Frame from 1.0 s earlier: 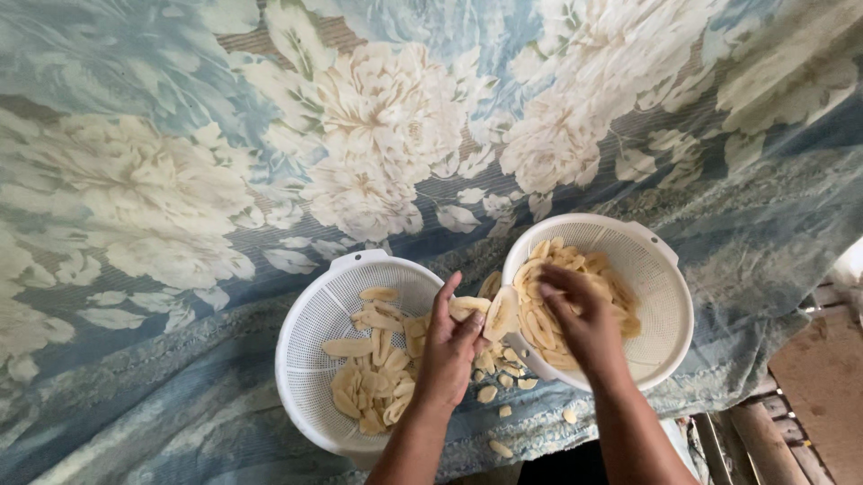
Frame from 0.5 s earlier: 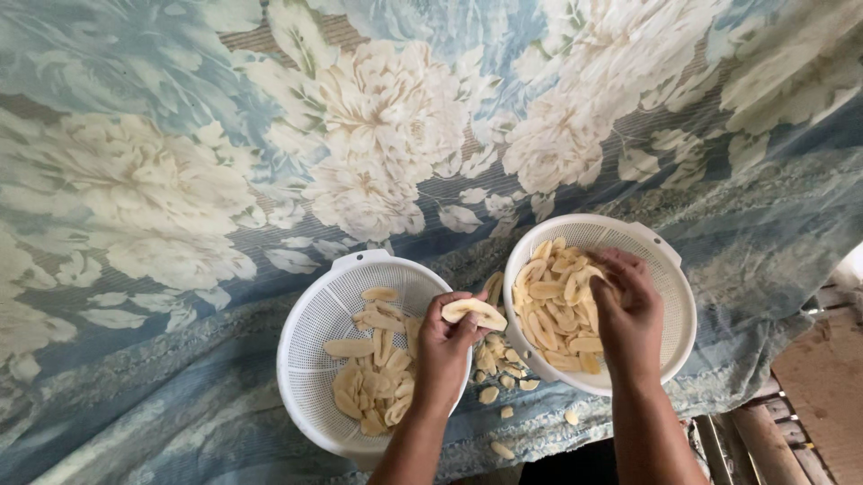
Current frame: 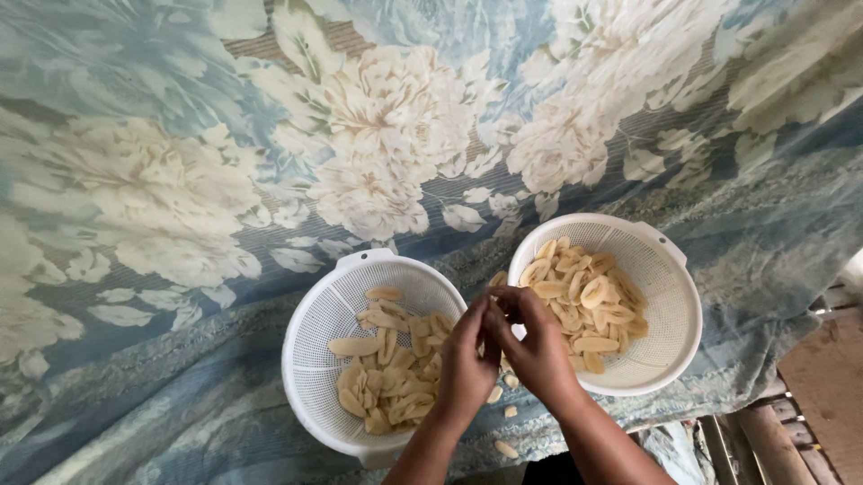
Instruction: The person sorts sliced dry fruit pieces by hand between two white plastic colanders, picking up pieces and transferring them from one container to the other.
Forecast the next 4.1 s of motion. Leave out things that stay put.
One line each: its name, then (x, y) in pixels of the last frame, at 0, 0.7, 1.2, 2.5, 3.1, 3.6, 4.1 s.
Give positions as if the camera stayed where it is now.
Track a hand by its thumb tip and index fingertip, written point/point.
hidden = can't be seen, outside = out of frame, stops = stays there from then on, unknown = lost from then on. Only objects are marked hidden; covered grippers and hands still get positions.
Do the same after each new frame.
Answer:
pale banana slice: (490, 315) (508, 320) (590, 296) (589, 293) (589, 293) hidden hidden
bunch of banana slices: (386, 322) (386, 322) (386, 322) (378, 326) (412, 324) (453, 321) (457, 297)
long banana slice: hidden hidden hidden hidden hidden (444, 354) (471, 326)
left hand: (496, 326)/(487, 288) (500, 319)/(498, 294) (359, 338)/(368, 319) (375, 330)/(375, 321) (416, 341)/(413, 326) (445, 323)/(449, 305) (441, 309)/(448, 295)
right hand: (488, 317)/(491, 291) (530, 311)/(532, 295) (603, 283)/(596, 277) (468, 336)/(463, 324) (436, 335)/(430, 317) (563, 275)/(561, 260) (476, 340)/(477, 315)

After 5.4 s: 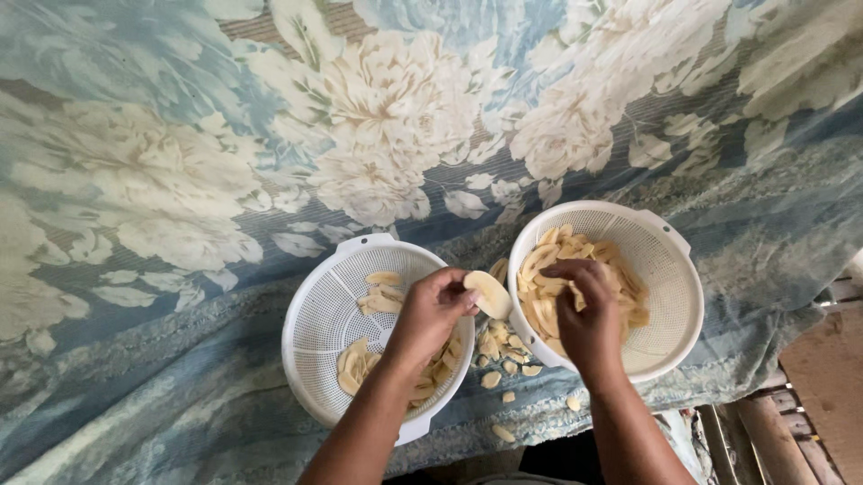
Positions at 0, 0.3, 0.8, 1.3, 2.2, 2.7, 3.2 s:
oval banana slice: (488, 294) (522, 288) (568, 305) (617, 324) stops
small stack of banana slices: hidden hidden (436, 323) (454, 323) (486, 299) (489, 295) (484, 304)
left hand: (478, 293)/(480, 283) (473, 300)/(471, 286) (423, 328)/(426, 314) (438, 316)/(451, 309) (475, 319)/(490, 302) (487, 329)/(484, 291) (483, 318)/(486, 302)
right hand: (559, 288)/(548, 271) (531, 294)/(529, 272) (630, 267)/(626, 249) (466, 332)/(461, 301) (492, 322)/(489, 301) stops

